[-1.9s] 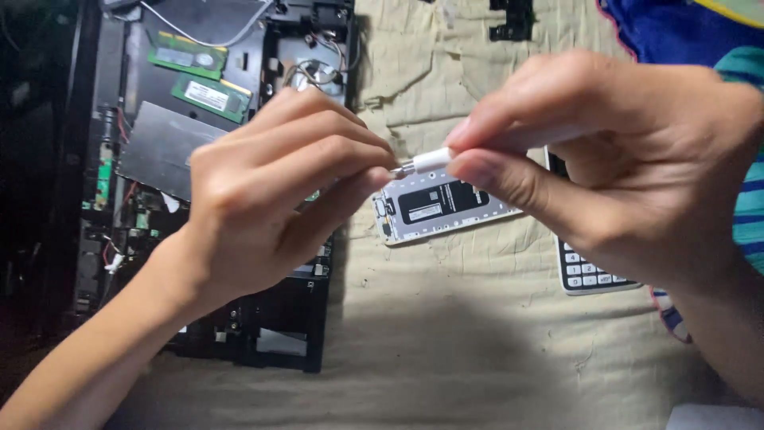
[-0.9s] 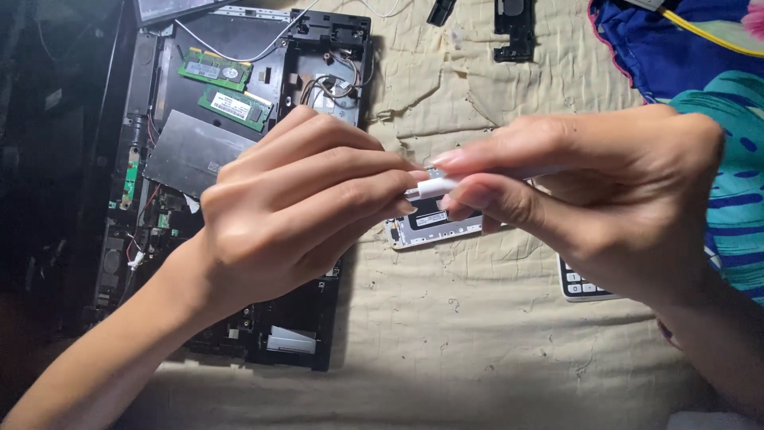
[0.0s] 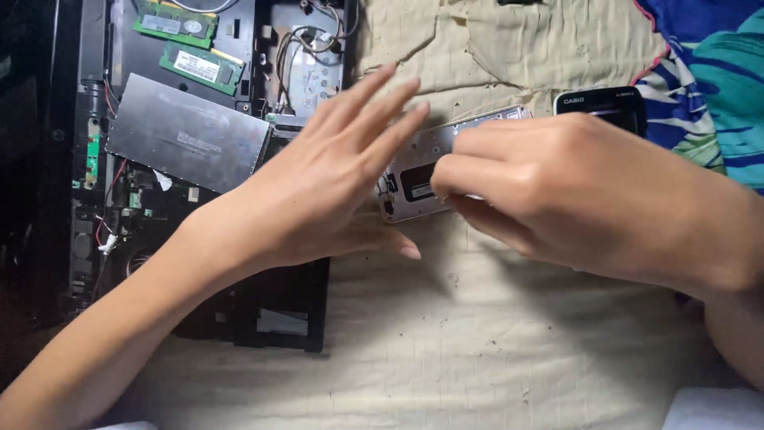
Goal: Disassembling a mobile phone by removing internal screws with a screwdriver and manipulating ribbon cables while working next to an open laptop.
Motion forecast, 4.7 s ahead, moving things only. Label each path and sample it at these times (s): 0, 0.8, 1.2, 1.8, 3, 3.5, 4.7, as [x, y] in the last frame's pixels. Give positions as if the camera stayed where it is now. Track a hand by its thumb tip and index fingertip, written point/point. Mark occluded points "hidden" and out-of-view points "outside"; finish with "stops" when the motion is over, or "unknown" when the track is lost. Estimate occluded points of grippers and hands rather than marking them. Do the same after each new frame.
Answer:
white precision screwdriver: [475, 196] [455, 177] [453, 180] hidden hidden hidden hidden
left hand: [417, 256]/[426, 100] [402, 234]/[427, 129] [404, 235]/[427, 129] [405, 227]/[427, 127] [406, 233]/[423, 131] [401, 227]/[422, 133] [407, 235]/[424, 130]
right hand: [456, 201]/[472, 196] [461, 199]/[442, 207] [458, 200]/[440, 208] [410, 218]/[425, 198] [425, 212]/[447, 213] [403, 225]/[445, 210] [440, 227]/[440, 217]

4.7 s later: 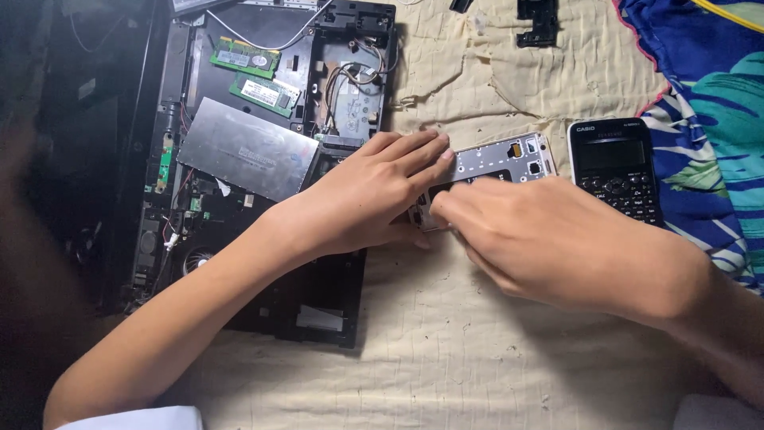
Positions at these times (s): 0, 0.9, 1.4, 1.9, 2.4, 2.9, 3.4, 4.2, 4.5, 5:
white precision screwdriver: hidden hidden hidden hidden hidden hidden [632, 33] [611, 35] [604, 40] [604, 39]
left hand: [435, 247]/[454, 155] [430, 243]/[455, 156] [436, 243]/[456, 157] [432, 240]/[457, 157] [424, 228]/[454, 156] [431, 235]/[457, 164] [438, 232]/[437, 221] [440, 234]/[432, 230] [437, 234]/[424, 233] [437, 236]/[420, 231]
right hand: [469, 238]/[468, 230] [457, 220]/[466, 223] [493, 241]/[476, 246] [460, 225]/[479, 241] [481, 238]/[470, 247] [475, 213]/[483, 217] [595, 40]/[595, 40] [583, 40]/[584, 39] [576, 47]/[575, 50] [577, 48]/[575, 51]

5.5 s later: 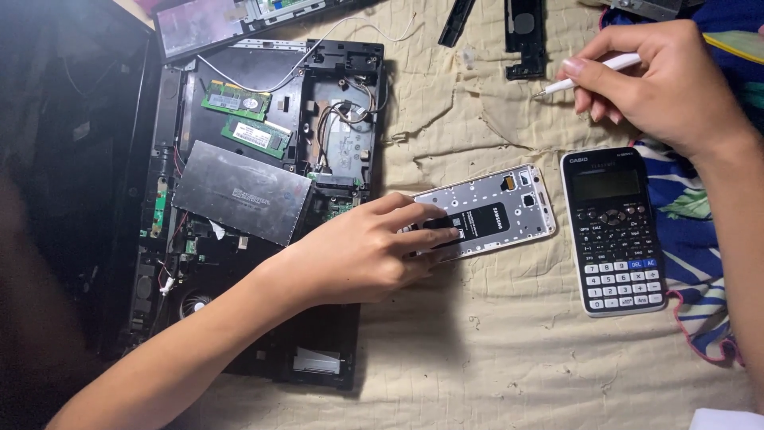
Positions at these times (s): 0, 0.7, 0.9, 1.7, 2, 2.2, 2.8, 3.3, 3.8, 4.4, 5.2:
white precision screwdriver: [590, 75] [584, 79] [582, 79] [580, 84] [580, 84] [580, 84] [582, 86] [521, 115] [524, 119] [516, 140] [503, 206]
left hand: [432, 267]/[426, 261] [430, 266]/[425, 261] [431, 268]/[418, 265] [432, 268]/[427, 260] [430, 267]/[422, 262] [432, 266]/[426, 260] [437, 255]/[445, 227] [430, 245]/[451, 196] [397, 173]/[402, 168] [395, 170]/[399, 168] [454, 233]/[442, 220]
right hand: [563, 66]/[566, 85] [561, 68]/[559, 89] [557, 71]/[558, 91] [556, 74]/[557, 97] [557, 74]/[558, 97] [556, 75]/[559, 97] [551, 84]/[551, 83] [499, 114]/[504, 115] [500, 114]/[506, 116] [493, 130]/[498, 131] [470, 196]/[474, 194]

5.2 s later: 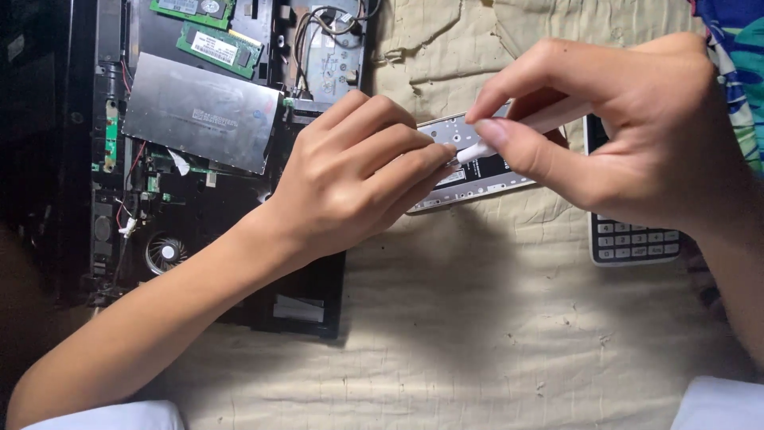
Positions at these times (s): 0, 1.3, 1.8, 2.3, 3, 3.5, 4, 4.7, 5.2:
left hand: [460, 163]/[445, 148] [434, 141]/[442, 127] [439, 136]/[439, 119] [457, 143]/[437, 122] [351, 137]/[337, 146] unknown
right hand: [482, 117]/[487, 115] [477, 128]/[474, 129] [466, 127]/[468, 119] [461, 147]/[474, 144] [424, 204]/[431, 186] [415, 198]/[424, 186] [419, 209]/[414, 185] [385, 221]/[417, 201] [408, 221]/[417, 215]

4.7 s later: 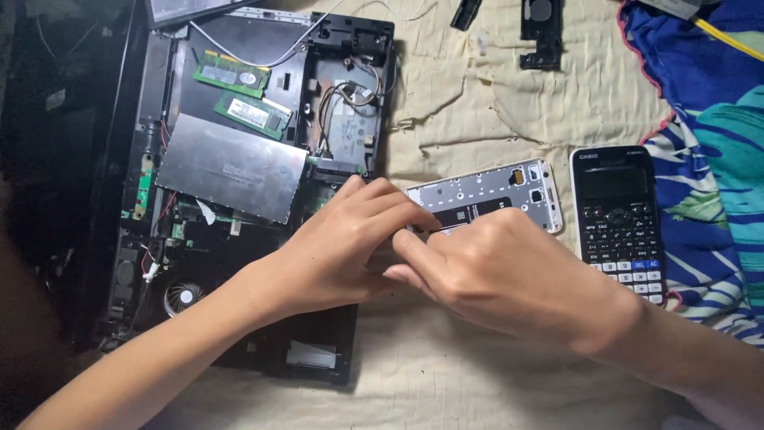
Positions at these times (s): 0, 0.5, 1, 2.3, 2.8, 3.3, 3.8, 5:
left hand: [415, 278]/[425, 233] [403, 272]/[418, 233] [387, 237]/[415, 227] [408, 279]/[417, 225] [408, 275]/[419, 226] [407, 275]/[418, 229] [405, 272]/[417, 227] [389, 242]/[396, 244]
right hand: [398, 278]/[427, 260] [419, 278]/[427, 272] [427, 285]/[427, 278] [404, 276]/[411, 263] [432, 280]/[431, 278] [449, 283]/[438, 289] [439, 280]/[433, 281] [410, 270]/[418, 262]

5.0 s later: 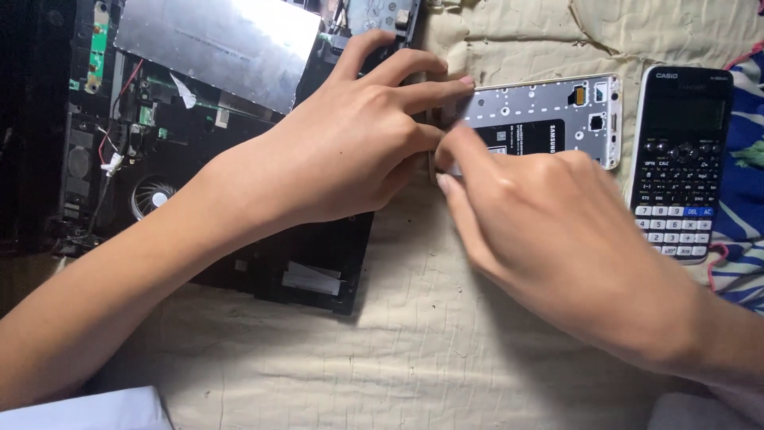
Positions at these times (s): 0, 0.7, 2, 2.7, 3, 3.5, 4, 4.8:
white precision screwdriver: hidden hidden outside [659, 10] [653, 26] [576, 116] [584, 112] [592, 93]
left hand: [424, 153]/[430, 158] [427, 157]/[444, 147] [447, 190]/[498, 129] [467, 190]/[504, 128] [473, 146]/[483, 111] [493, 149]/[492, 132] [487, 123]/[484, 122] [479, 90]/[481, 85]
right hand: [449, 186]/[459, 179] [473, 199]/[464, 212] outside [627, 9]/outside [602, 33]/outside [544, 119]/[546, 90] [551, 115]/[560, 93] [566, 97]/[519, 85]

